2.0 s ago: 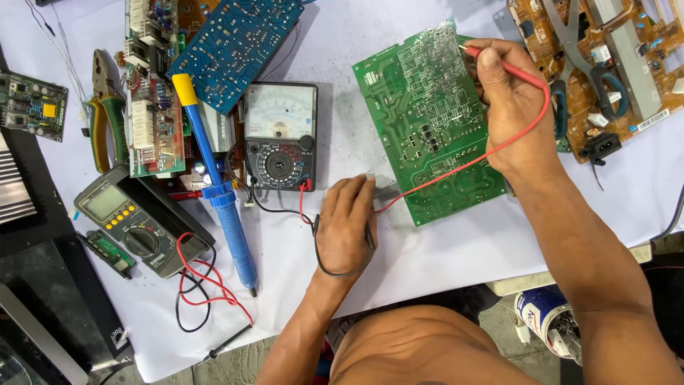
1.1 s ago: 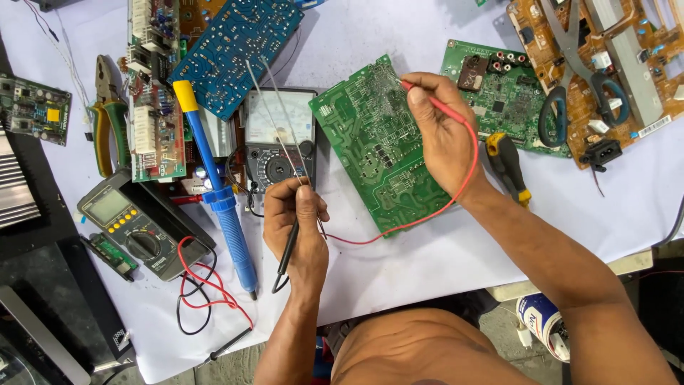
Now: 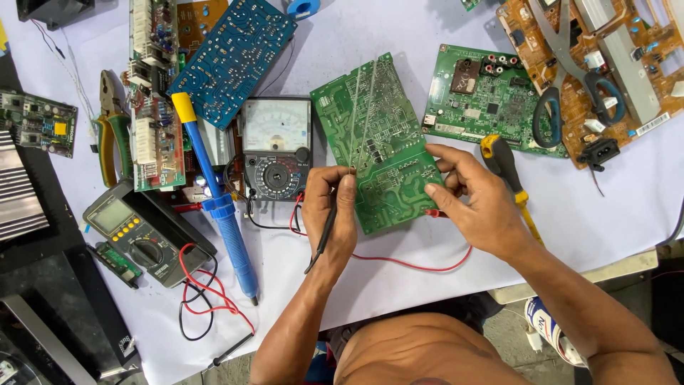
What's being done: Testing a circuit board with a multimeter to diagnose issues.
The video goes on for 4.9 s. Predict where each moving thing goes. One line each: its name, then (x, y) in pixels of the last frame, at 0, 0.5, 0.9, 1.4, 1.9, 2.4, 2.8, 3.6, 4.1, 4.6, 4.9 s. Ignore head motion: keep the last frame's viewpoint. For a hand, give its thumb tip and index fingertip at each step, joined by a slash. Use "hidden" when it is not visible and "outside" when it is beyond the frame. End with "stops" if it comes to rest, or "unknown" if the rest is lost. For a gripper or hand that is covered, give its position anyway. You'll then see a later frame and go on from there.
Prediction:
large green circuit board: (377, 143) (436, 145) (401, 134) (380, 123) (380, 123) (370, 97) stops
black multimeter probe: (327, 228) (293, 259) (313, 262) (371, 247) (309, 254) (365, 218) (346, 292) (269, 183) stops
long metal tweezers: (361, 123) (325, 146) (355, 148) (415, 142) (453, 188) (425, 160) (458, 162) (438, 181) (447, 179) stops
left hand: (345, 178)/(351, 175) (311, 208)/(315, 202) (330, 215)/(338, 207) (386, 211)/(390, 206) (327, 227)/(313, 201) (379, 198)/(348, 167) (365, 299)/(383, 282) (330, 199)/(327, 183) (337, 179)/(333, 158) (343, 167)/(337, 144) (343, 169)/(337, 143)
right hand: (438, 188)/(435, 147) (504, 105)/(483, 99) (360, 68)/(355, 76) (423, 152)/(390, 141) (405, 150)/(419, 138) (396, 162)/(399, 113) (387, 141)/(379, 103) (368, 162)/(367, 155) (370, 171)/(371, 167) (368, 169)/(367, 163) (367, 164)/(364, 157)

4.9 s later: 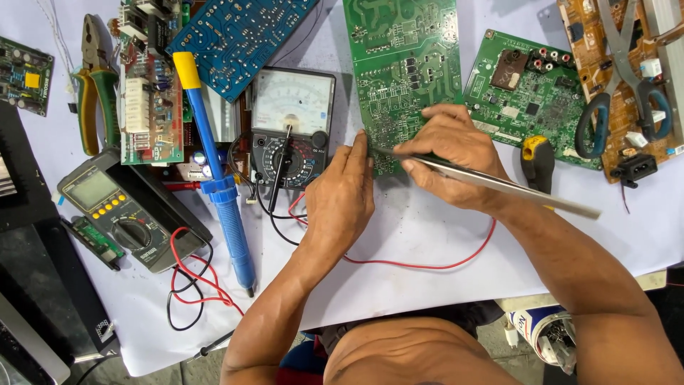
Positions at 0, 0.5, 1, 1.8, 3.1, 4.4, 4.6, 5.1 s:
long metal tweezers: (488, 184) (481, 180) (489, 186) (484, 182) (496, 191) (492, 188) (479, 181) (516, 187)
left hand: (367, 162)/(363, 132) (368, 167)/(365, 132) (388, 173)/(360, 131) (389, 173)/(363, 132) (381, 170)/(366, 138) stops
right hand: (401, 162)/(398, 153) (401, 158)/(396, 145) (403, 164)/(402, 155) (401, 161)/(397, 150) (413, 152)/(410, 149) (419, 145)/(415, 138) (416, 139)/(414, 127) (416, 160)/(415, 158)

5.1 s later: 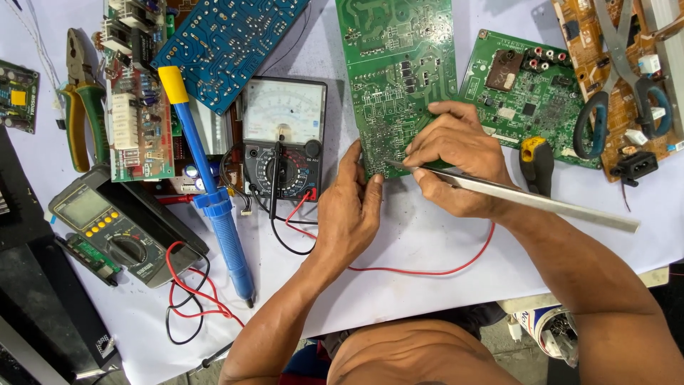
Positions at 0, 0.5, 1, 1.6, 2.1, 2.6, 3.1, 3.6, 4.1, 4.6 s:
long metal tweezers: (513, 195) (497, 197) (503, 196) (490, 194) (502, 201) (510, 198) (507, 198) (496, 196) (476, 201) (487, 199)
right hand: (410, 168)/(409, 166) (408, 166)/(405, 162) (405, 173)/(406, 172) (401, 174)/(397, 166) (407, 174)/(406, 171) (413, 171)/(412, 170) (412, 167)/(409, 165) (408, 163)/(404, 160) (400, 163)/(395, 155) (409, 158)/(405, 150)

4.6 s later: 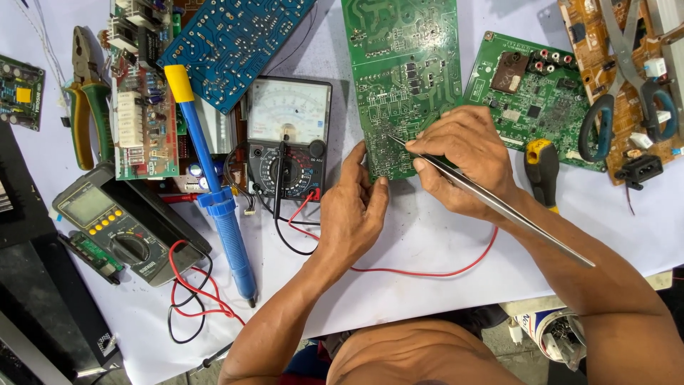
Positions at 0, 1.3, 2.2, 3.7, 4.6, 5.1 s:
long metal tweezers: (492, 201) (489, 197) (486, 201) (482, 196) (475, 204) (543, 140)
right hand: (414, 159)/(410, 151) (413, 155)/(410, 146) (412, 156)/(409, 147) (411, 157)/(406, 144) (406, 161)/(403, 152) (498, 75)/(494, 69)

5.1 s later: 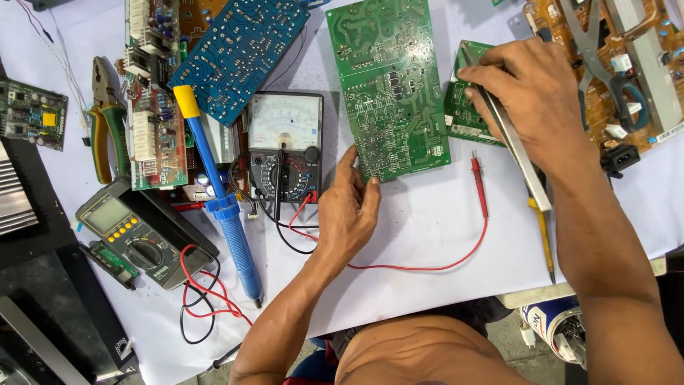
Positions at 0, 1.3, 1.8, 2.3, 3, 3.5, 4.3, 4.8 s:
red multimeter probe: (479, 186) (479, 186) (483, 176) (446, 183) (407, 193) (434, 218) (418, 154) (406, 160)
black multimeter probe: (279, 184) (279, 184) (275, 172) (333, 216) (370, 210) (365, 212) (335, 238) (339, 190)
long metal tweezers: (509, 134) (455, 84) stops
yellow and black screwdriver: (539, 212) (528, 147) (512, 150) stops
left hand: (374, 182)/(353, 147) (330, 211)/(326, 186) (277, 184)/(267, 171) (332, 227)/(313, 191) (370, 233)/(377, 235) (387, 211)/(363, 239) (367, 232)/(367, 215) (357, 166)/(352, 162)
right hand: (469, 79)/(464, 74) (514, 151)/(536, 131) (482, 189)/(494, 166) (453, 204)/(452, 199) (402, 203)/(394, 199) (413, 204)/(411, 207) (390, 149)/(387, 134) (380, 158)/(378, 149)

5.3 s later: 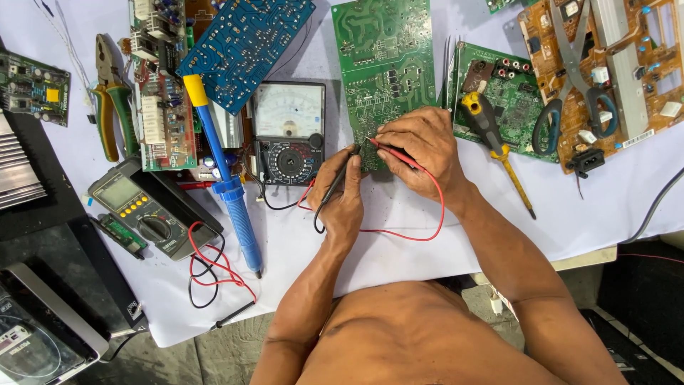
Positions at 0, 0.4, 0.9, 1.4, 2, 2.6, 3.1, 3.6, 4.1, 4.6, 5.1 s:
red multimeter probe: (398, 155) (397, 153) (403, 152) (405, 146) (404, 148) (409, 149) (409, 149) (413, 157) (417, 162) stops
black multimeter probe: (339, 178) (342, 175) (345, 175) (343, 174) (346, 166) (348, 167) (345, 173) (337, 182) stops
left hand: (356, 157)/(351, 151) (359, 154)/(352, 145) (362, 155)/(355, 146) (358, 153)/(354, 144) (364, 146)/(359, 139) (363, 150)/(359, 140) (361, 152)/(361, 148) (359, 161)/(362, 157) stops
right hand: (377, 150)/(376, 141) (377, 150)/(378, 141) (383, 146)/(384, 138) (386, 141)/(385, 129) (385, 142)/(384, 130) (389, 145)/(388, 136) (389, 144)/(390, 134) (391, 155)/(391, 147) (391, 161)/(392, 154) stops

